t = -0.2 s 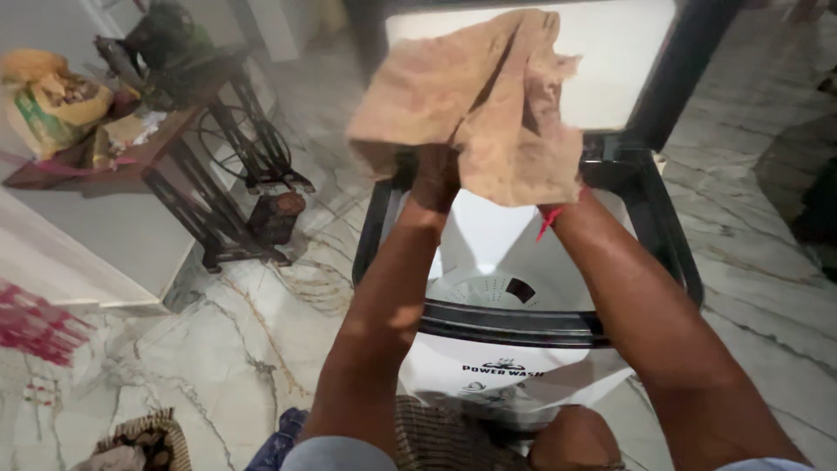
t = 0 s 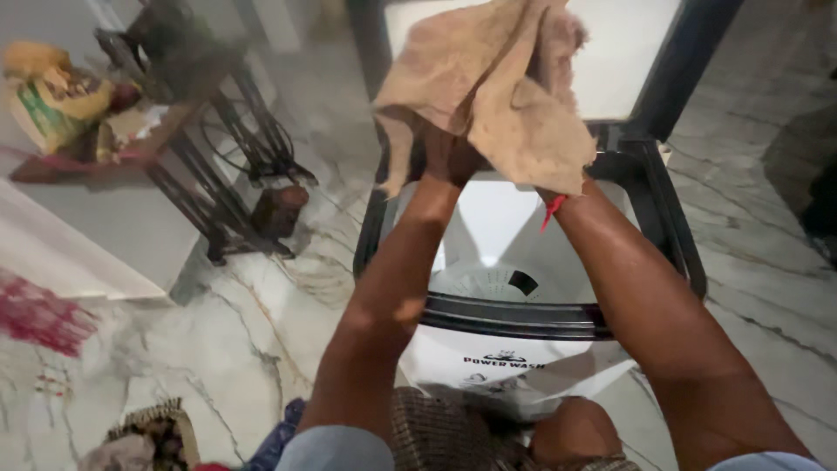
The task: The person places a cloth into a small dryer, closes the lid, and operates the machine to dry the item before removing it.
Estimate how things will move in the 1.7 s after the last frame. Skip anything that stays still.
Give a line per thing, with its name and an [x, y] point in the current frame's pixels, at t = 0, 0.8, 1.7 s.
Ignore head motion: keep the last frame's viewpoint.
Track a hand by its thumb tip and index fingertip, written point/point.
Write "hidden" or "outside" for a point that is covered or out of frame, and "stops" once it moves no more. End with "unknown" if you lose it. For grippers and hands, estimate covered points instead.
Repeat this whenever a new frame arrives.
tan cloth: [490, 89] [497, 112] [500, 127]
left hand: [493, 110]/[484, 87] [405, 75]/[431, 74] [474, 85]/[481, 73]
right hand: [490, 99]/[486, 68] [511, 65]/[495, 60] [509, 70]/[485, 73]

